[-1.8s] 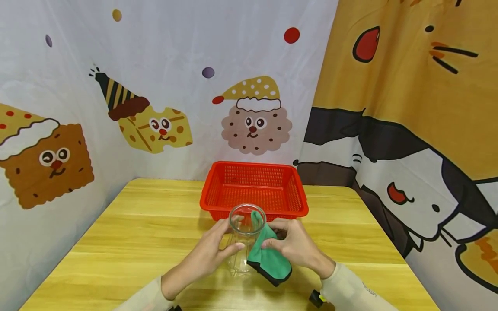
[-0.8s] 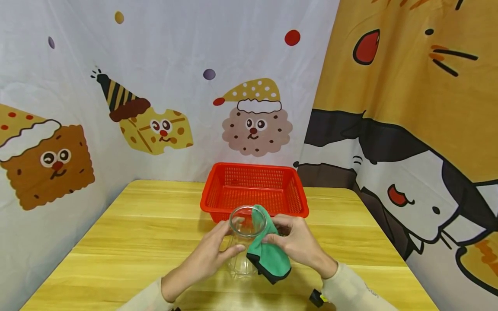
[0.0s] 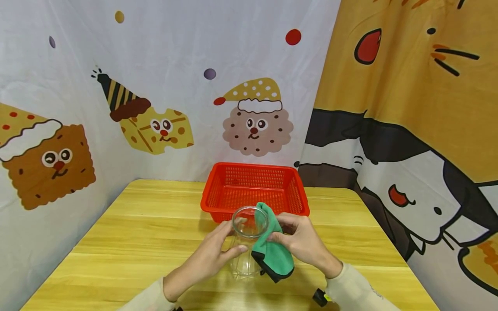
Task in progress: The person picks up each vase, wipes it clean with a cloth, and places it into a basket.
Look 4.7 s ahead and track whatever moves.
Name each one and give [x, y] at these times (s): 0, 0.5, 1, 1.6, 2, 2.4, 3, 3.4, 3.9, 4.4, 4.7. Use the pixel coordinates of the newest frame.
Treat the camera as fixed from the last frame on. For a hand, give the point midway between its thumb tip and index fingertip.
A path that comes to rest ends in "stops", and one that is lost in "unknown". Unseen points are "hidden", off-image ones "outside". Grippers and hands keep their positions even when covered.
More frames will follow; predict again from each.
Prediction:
green cloth with black trim: [272, 245] [275, 243] [282, 240] [286, 237] [287, 238] [287, 239] [287, 240] [286, 241] [283, 242] [276, 245] [272, 246]
right hand: [266, 232] [269, 231] [276, 231] [284, 228] [284, 229] [284, 230] [284, 232] [282, 233] [279, 234] [271, 235] [267, 233]

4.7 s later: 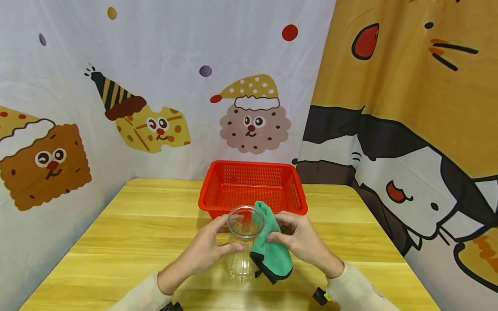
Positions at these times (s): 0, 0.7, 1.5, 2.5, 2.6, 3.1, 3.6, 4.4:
green cloth with black trim: [270, 244] [266, 245] [266, 248] [267, 255] [267, 256] [269, 262] [272, 268] [272, 268]
right hand: [265, 232] [262, 234] [261, 239] [264, 252] [264, 251] [266, 258] [265, 265] [265, 264]

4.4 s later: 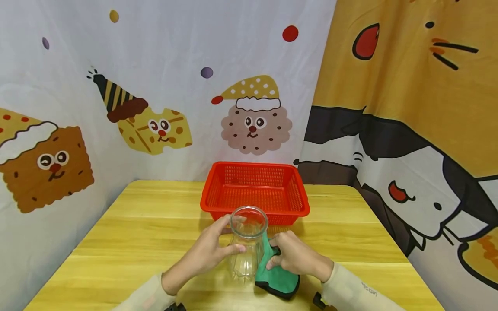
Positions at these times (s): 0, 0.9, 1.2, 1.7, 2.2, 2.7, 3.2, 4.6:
green cloth with black trim: [275, 270] [275, 270] [276, 270] [274, 267] [273, 261] [271, 252] [272, 247] [269, 253]
right hand: [268, 266] [270, 264] [270, 263] [265, 256] [264, 250] [264, 242] [266, 235] [263, 245]

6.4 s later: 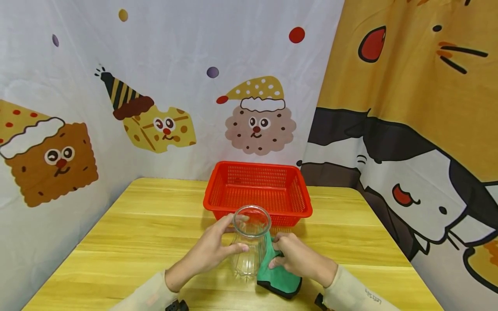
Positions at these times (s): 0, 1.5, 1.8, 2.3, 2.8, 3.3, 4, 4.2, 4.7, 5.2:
green cloth with black trim: [277, 270] [275, 265] [275, 261] [274, 253] [273, 248] [273, 244] [271, 245] [271, 245] [271, 246] [271, 250]
right hand: [268, 265] [266, 252] [266, 250] [267, 243] [267, 238] [270, 231] [268, 233] [268, 233] [267, 236] [266, 242]

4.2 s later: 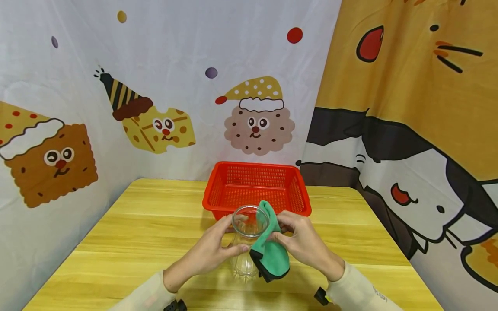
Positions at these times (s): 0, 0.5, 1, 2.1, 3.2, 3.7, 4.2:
green cloth with black trim: [270, 244] [269, 245] [270, 249] [275, 266] stops
right hand: [267, 232] [266, 236] [265, 242] [270, 259] [271, 265] [275, 263] [270, 261]

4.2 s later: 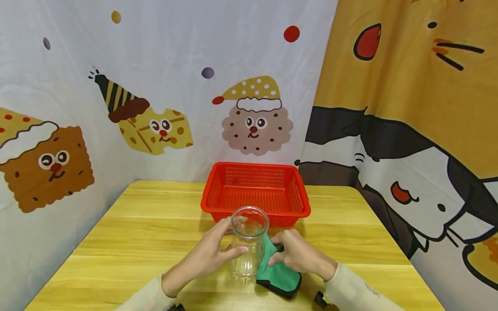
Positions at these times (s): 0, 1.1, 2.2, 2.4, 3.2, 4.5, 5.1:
green cloth with black trim: [277, 270] [272, 256] [276, 242] [280, 240] [290, 238] [281, 242] [271, 244]
right hand: [270, 263] [264, 247] [271, 232] [276, 232] [287, 230] [278, 234] [268, 235]

